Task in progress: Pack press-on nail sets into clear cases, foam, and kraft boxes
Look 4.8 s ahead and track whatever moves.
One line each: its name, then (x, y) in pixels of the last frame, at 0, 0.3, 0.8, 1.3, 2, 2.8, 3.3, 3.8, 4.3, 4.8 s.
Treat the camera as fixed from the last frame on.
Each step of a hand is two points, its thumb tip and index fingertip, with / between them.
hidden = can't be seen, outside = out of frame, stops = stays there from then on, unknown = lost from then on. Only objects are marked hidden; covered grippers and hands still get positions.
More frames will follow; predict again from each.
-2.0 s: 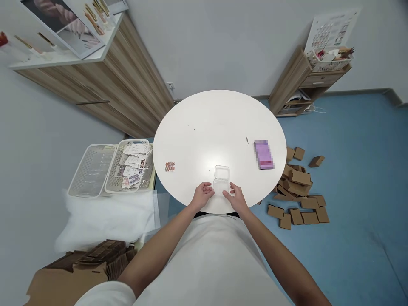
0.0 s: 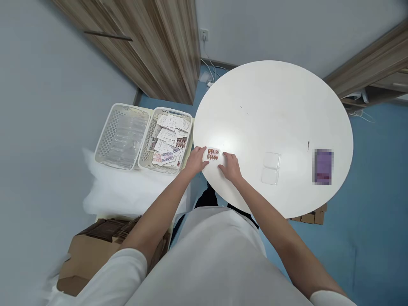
clear plastic hinged case: (272, 168) (272, 168) (272, 168) (272, 168) (272, 168) (272, 168) (274, 179) (279, 189) (279, 203) (282, 208)
card of red-brown press-on nails: (213, 154) (213, 154) (214, 156) (254, 177) (269, 175) (267, 175) (271, 183) (274, 194) (274, 207) (279, 206)
left hand: (208, 161)/(207, 148) (209, 160)/(210, 146) (210, 163)/(210, 149) (248, 186)/(251, 169) (264, 183)/(267, 168) (267, 183)/(264, 172) (269, 186)/(263, 177) (271, 196)/(264, 187) (269, 209)/(266, 203) (273, 205)/(270, 202)
right hand: (220, 165)/(223, 152) (216, 161)/(220, 148) (218, 165)/(220, 149) (257, 187)/(260, 169) (273, 184)/(273, 169) (273, 182)/(274, 169) (280, 188)/(276, 177) (289, 196)/(283, 188) (293, 200)/(285, 191) (300, 209)/(297, 200)

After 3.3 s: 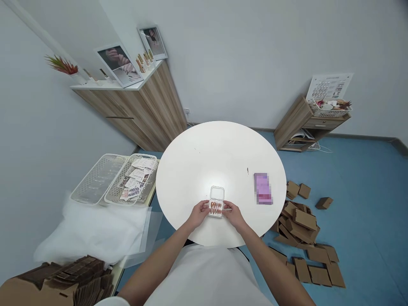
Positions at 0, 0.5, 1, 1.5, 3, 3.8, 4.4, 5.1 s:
clear plastic hinged case: (216, 202) (210, 208) (202, 217) (200, 219) (207, 224) (218, 216) (199, 215) (165, 193)
card of red-brown press-on nails: (216, 208) (210, 215) (200, 224) (200, 220) (207, 224) (218, 217) (199, 215) (164, 192)
left hand: (211, 209)/(210, 203) (202, 215)/(203, 209) (191, 222)/(197, 221) (192, 218)/(197, 218) (200, 229)/(197, 237) (211, 226)/(207, 232) (196, 232)/(192, 211) (161, 206)/(160, 189)
right hand: (223, 211)/(223, 202) (217, 213)/(218, 208) (211, 212)/(211, 207) (210, 216)/(211, 211) (217, 230)/(220, 227) (222, 227)/(230, 223) (204, 218)/(209, 212) (167, 201)/(171, 189)

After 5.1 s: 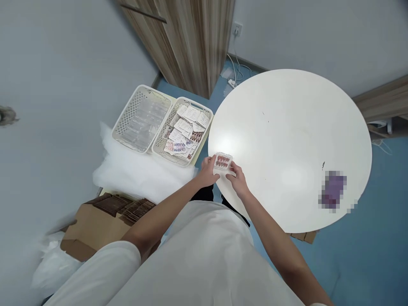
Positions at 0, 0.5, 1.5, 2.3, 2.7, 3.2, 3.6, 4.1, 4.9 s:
clear plastic hinged case: (222, 163) (221, 146) (221, 143) stops
card of red-brown press-on nails: (222, 162) (221, 145) stops
white foam sheet: hidden hidden hidden hidden hidden hidden (138, 195) (142, 177) (132, 181)
left hand: (218, 176)/(216, 155) (216, 159)/(214, 141) (218, 162)/(212, 143) (221, 204)/(219, 194) (194, 220)/(194, 209) (165, 225)/(165, 215) (127, 204)/(135, 193) (152, 189)/(146, 176) (165, 189)/(160, 178)
right hand: (228, 175)/(230, 161) (223, 156)/(223, 148) (223, 159)/(233, 148) (237, 206)/(234, 196) (219, 212)/(217, 201) (176, 223)/(178, 212) (160, 209)/(152, 199) (160, 184)/(157, 182) (152, 179)/(146, 180)

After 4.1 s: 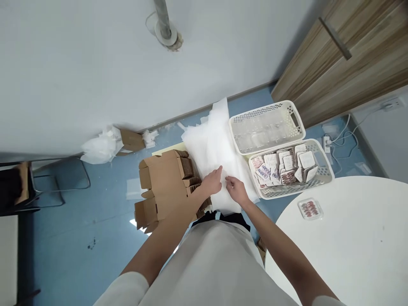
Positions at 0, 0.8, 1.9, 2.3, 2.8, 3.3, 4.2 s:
white foam sheet: (223, 168) (241, 183) (314, 294) (324, 297) (315, 282) (318, 278) (309, 271)
left hand: (220, 184)/(221, 168) (233, 197)/(233, 182) (294, 273)/(309, 255) (317, 285)/(331, 270) (311, 272)/(322, 258) (303, 295)/(323, 278) (304, 265)/(318, 241)
right hand: (228, 185)/(224, 179) (253, 195)/(246, 189) outside outside outside outside (325, 289)/(327, 278)

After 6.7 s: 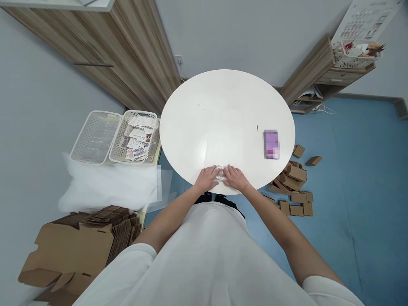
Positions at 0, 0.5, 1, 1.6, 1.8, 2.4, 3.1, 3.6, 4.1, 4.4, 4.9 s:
clear plastic hinged case: (221, 173) (221, 177) (220, 182) (220, 177) (220, 174) hidden hidden hidden hidden hidden hidden
white foam sheet: (222, 153) (225, 159) (223, 162) (223, 157) (223, 155) (223, 157) (222, 159) (220, 163) (220, 161) stops
left hand: (218, 183)/(221, 171) (215, 179)/(220, 175) (214, 188)/(216, 184) (216, 179)/(218, 178) (212, 174)/(215, 173) (220, 177)/(224, 170) (217, 178)/(224, 166) (216, 184)/(220, 174) (215, 170)/(217, 167) (211, 163)/(212, 163) (214, 167)/(217, 159)
right hand: (224, 181)/(223, 170) (226, 185)/(222, 176) (227, 189)/(223, 183) (229, 179)/(224, 175) (229, 174)/(225, 171) (229, 166)/(226, 166) (224, 178)/(223, 167) (227, 184)/(222, 176) (225, 171)/(224, 169) (226, 165)/(226, 162) (228, 162)/(229, 157)

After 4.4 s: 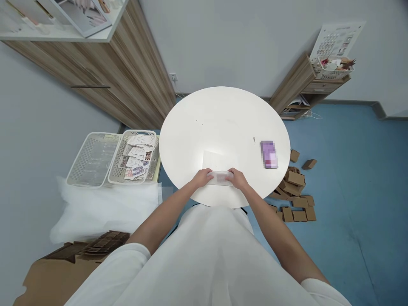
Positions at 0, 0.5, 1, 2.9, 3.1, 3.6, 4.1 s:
left hand: (213, 177)/(213, 176) (216, 181)/(218, 172) (220, 190)/(223, 177) (211, 179)/(209, 176) (217, 182)/(217, 178) (223, 187)/(224, 180) (220, 182)/(220, 171)
right hand: (227, 178)/(227, 175) (228, 175)/(229, 169) (232, 179)/(241, 171) (222, 183)/(220, 173) stops

